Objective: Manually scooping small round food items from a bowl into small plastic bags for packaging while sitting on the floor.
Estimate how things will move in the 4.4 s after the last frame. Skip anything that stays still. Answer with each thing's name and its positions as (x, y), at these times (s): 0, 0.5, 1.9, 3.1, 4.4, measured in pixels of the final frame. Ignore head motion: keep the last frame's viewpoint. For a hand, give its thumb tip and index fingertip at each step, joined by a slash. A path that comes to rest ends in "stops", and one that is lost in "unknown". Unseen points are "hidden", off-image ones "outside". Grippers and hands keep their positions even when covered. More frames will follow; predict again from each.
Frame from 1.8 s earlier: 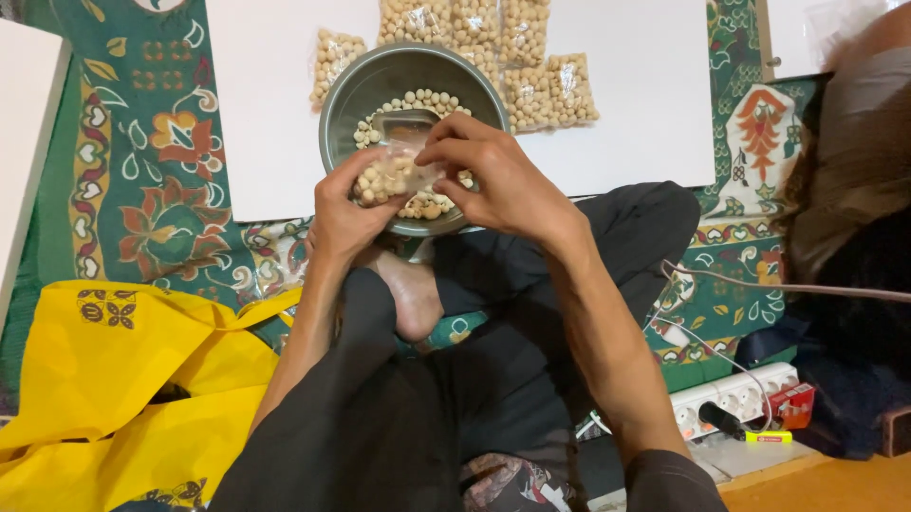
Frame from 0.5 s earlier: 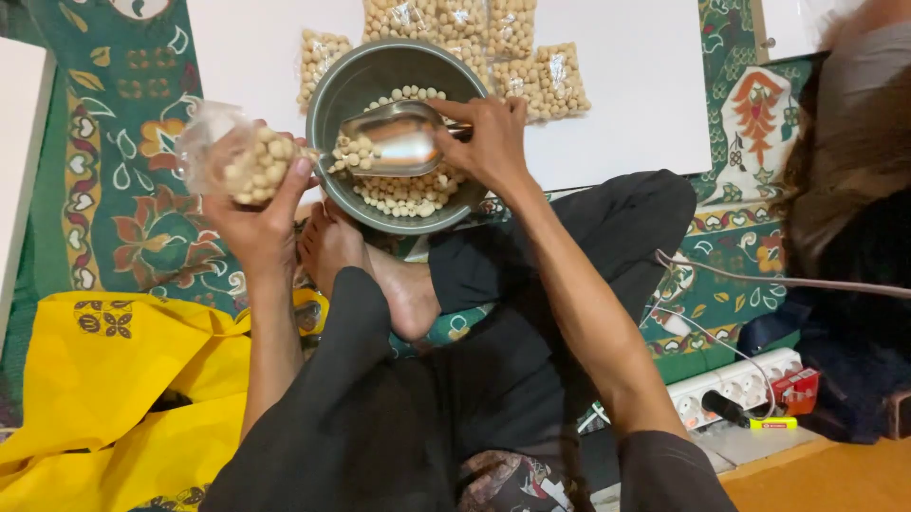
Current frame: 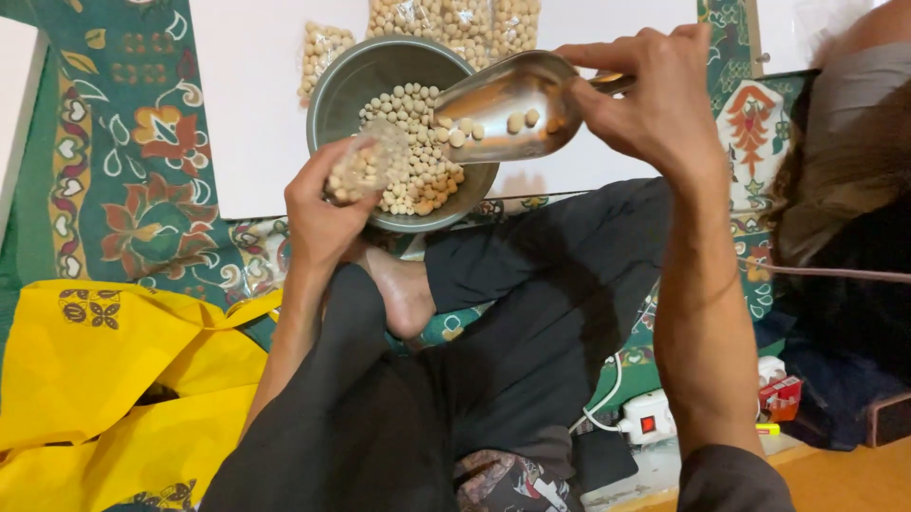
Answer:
metal scoop: (510, 110) (474, 121) (401, 142) stops
small clear plastic bag: (364, 165) (376, 177) (372, 177) (394, 195) (384, 194)
left hand: (374, 194)/(360, 140) (388, 200)/(372, 147) (410, 206)/(381, 159) (416, 232)/(394, 180) (407, 232)/(395, 189)
right hand: (564, 82)/(557, 50) (535, 78)/(535, 39) (437, 165)/(432, 105) (419, 182)/(418, 181) (379, 211)/(385, 206)

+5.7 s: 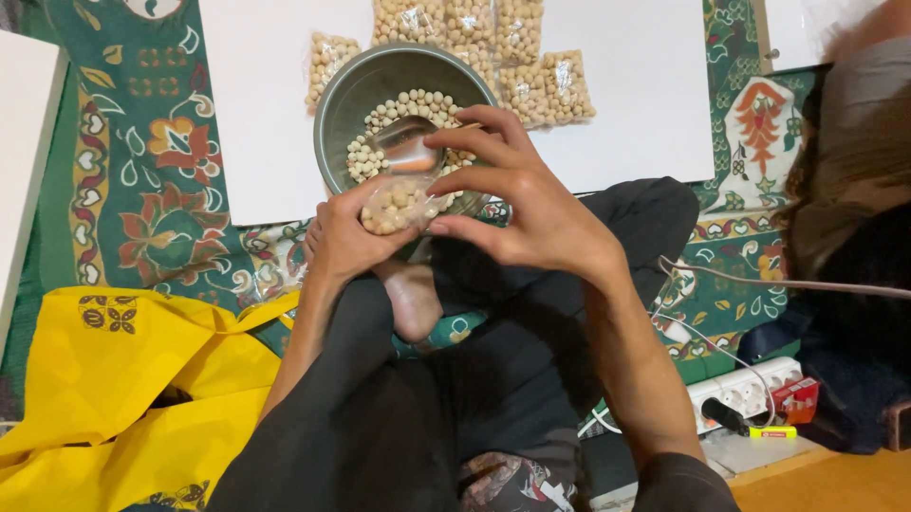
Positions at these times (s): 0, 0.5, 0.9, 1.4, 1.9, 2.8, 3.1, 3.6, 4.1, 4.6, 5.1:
metal scoop: (407, 144) (402, 147) (402, 143) (467, 106) (466, 126) (429, 145) hidden hidden hidden hidden (401, 147)
small clear plastic bag: (399, 205) (310, 171) (303, 171) (351, 174) (378, 184) (369, 153) (421, 157) (431, 186) (439, 190) (429, 174) (403, 159)
left hand: (417, 229)/(404, 182) (355, 181)/(327, 157) (349, 174)/(320, 155) (377, 192)/(351, 148) (390, 204)/(372, 157) (382, 151)/(400, 114) (430, 166)/(438, 152) (445, 197)/(441, 179) (444, 193)/(449, 164) (441, 186)/(444, 158) (414, 142)/(426, 134)
right hand: (439, 232)/(433, 200) (427, 140)/(453, 116) (443, 123)/(453, 117) (515, 82)/(532, 78) (521, 74)/(546, 60) (456, 136)/(451, 120) (426, 195)/(417, 110) (406, 145)/(396, 131) (447, 113)/(434, 41) (458, 163)/(476, 58) (399, 231)/(421, 103)

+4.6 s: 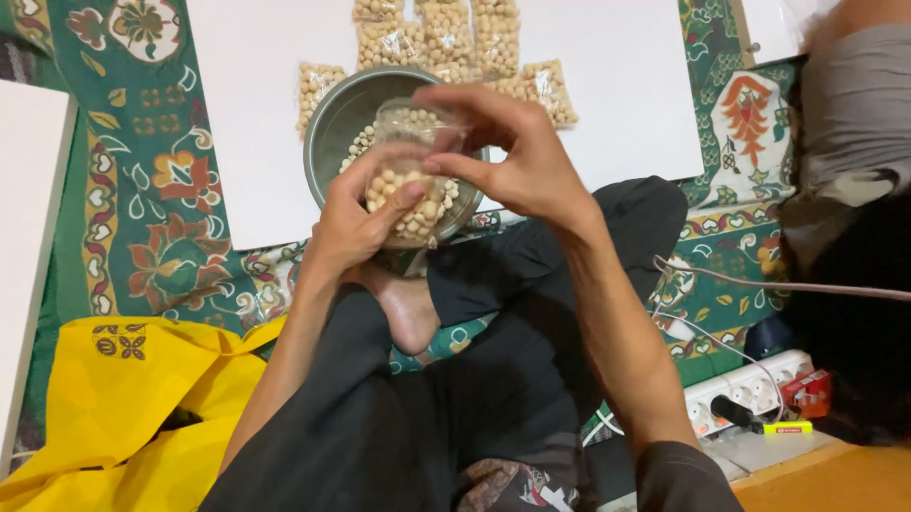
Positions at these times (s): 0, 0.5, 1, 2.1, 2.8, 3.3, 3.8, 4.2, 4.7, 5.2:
small clear plastic bag: (410, 182) (386, 168) (401, 153) (397, 155) (555, 145) (544, 148) stops
small clear plastic bag: hidden hidden hidden hidden hidden hidden hidden hidden (307, 276) (349, 187)
left hand: (422, 193)/(425, 165) (391, 152)/(403, 144) (397, 120)/(397, 121) (355, 125)/(396, 125) (410, 181)/(424, 174) (297, 318)/(287, 304) (299, 340)/(289, 317) (282, 334)/(275, 321) (308, 313)/(310, 318) (269, 374)/(285, 304)
right hand: (434, 169)/(439, 67) (385, 239)/(396, 113) (396, 219)/(426, 103) (398, 179)/(416, 129) (545, 157)/(586, 132) (543, 164)/(549, 159) (553, 160)/(556, 159) (560, 158)/(561, 155) (305, 293)/(301, 233) (389, 187)/(383, 158)

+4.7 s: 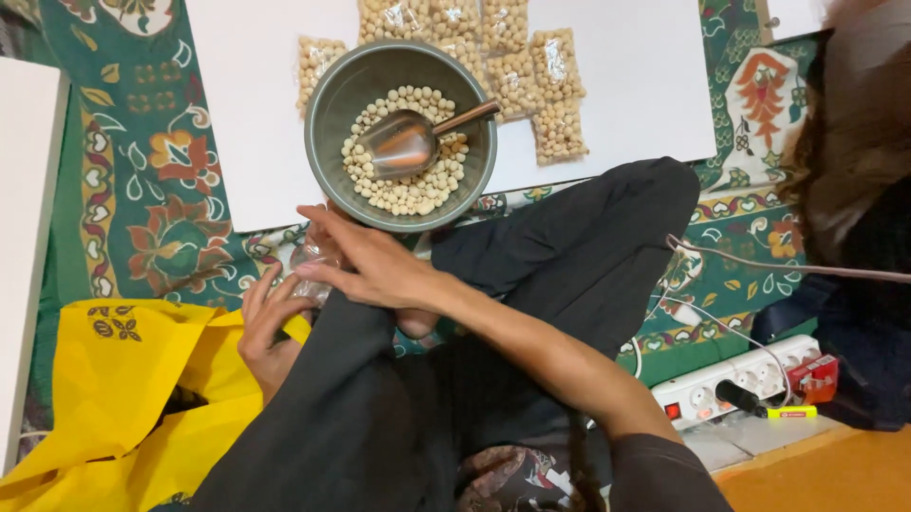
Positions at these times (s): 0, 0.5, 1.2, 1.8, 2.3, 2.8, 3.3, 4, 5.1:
small clear plastic bag: (313, 262) (356, 170) (433, 130) (397, 140) (375, 108) (403, 146) (403, 141) (357, 174) (301, 171)
left hand: (313, 299)/(316, 304) (275, 359)/(290, 290) (404, 122)/(344, 103) (367, 137)/(376, 135) (369, 113)/(374, 132) (391, 125)/(374, 128) (377, 122)/(374, 120) (372, 166)/(377, 155) (288, 203)/(297, 189)
right hand: (311, 279)/(307, 218) (396, 171)/(390, 141) (396, 147)/(405, 63) (381, 159)/(401, 130) (398, 154)/(401, 156) (418, 133)/(420, 140) (409, 137)/(431, 116) (410, 166)/(405, 150) (423, 132)/(432, 91)

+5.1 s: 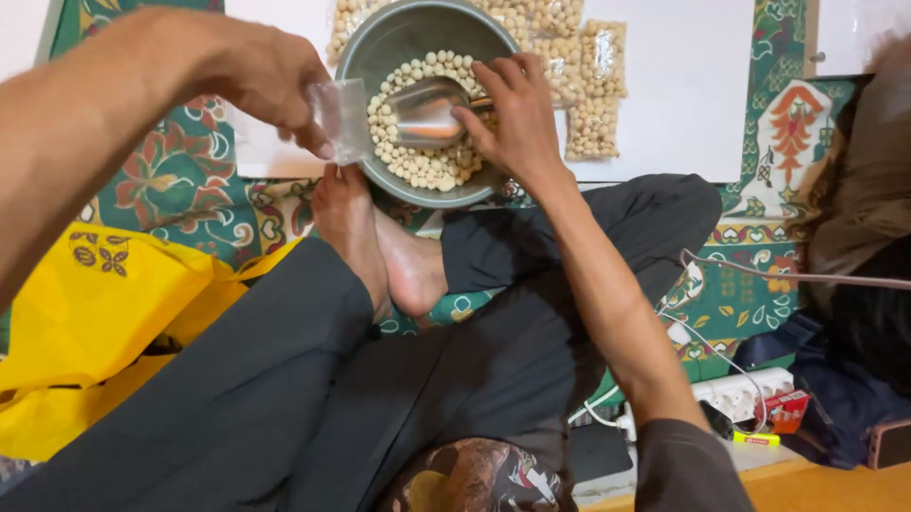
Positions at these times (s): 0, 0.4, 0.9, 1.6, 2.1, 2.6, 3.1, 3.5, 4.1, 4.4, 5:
metal scoop: (428, 114) (418, 109) (424, 106) (534, 78) (525, 90) (543, 45) (452, 122) (440, 105) stops
small clear plastic bag: (330, 121) (321, 108) (273, 72) (412, 151) (433, 157) (422, 122) (345, 68) (442, 104) (506, 97) (501, 105) (496, 107)
left hand: (312, 153)/(321, 140) (309, 135)/(318, 118) (284, 116)/(297, 95) (409, 169)/(436, 142) (437, 172)/(458, 146) (425, 126)/(442, 102) (344, 68)/(363, 45) (350, 231)/(318, 142) (334, 297)/(335, 273) (360, 200)/(348, 178) (371, 172)/(345, 143)
right hand: (460, 102)/(478, 60) (448, 91)/(451, 64) (465, 90)/(463, 62) (592, 48)/outside (589, 56)/(587, 15) (602, 22)/(605, 16) (449, 137)/(470, 60) (443, 128)/(444, 110) (490, 130)/(500, 111) (485, 134)/(495, 115) (486, 138)/(492, 119)

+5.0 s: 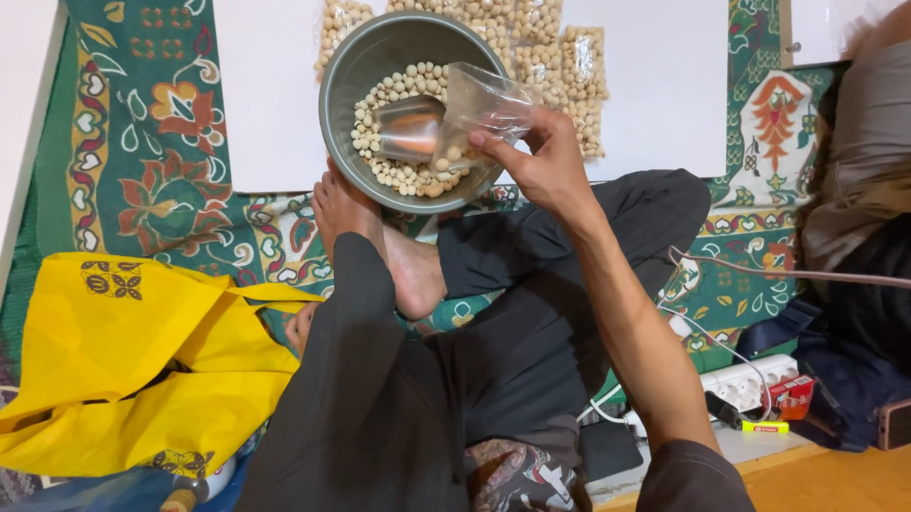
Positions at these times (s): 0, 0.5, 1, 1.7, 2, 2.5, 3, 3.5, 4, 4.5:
metal scoop: (414, 129) (414, 129) (414, 129) (414, 129) (414, 129) (414, 129) (414, 129) (420, 113) (456, 69) (429, 130)
small clear plastic bag: (480, 117) (475, 118) (463, 143) (469, 116) (472, 100) (447, 122) (431, 133) (357, 91) (351, 88) (346, 95)
left hand: (362, 184)/(335, 157) (363, 182)/(325, 155) (344, 178)/(319, 164) (465, 185)/(446, 77) (467, 152)/(466, 114) (434, 133)/(426, 113) (414, 111)/(410, 113) (332, 89)/(349, 89) (329, 98)/(347, 71) (324, 101)/(348, 71)
right hand: (472, 147)/(477, 129) (467, 151)/(472, 130) (454, 169)/(460, 150) (465, 136)/(476, 123) (466, 136)/(475, 116) (474, 116)/(488, 66) (458, 143)/(463, 118) (438, 131)/(455, 87) (484, 71)/(483, 41) (470, 121)/(473, 92)

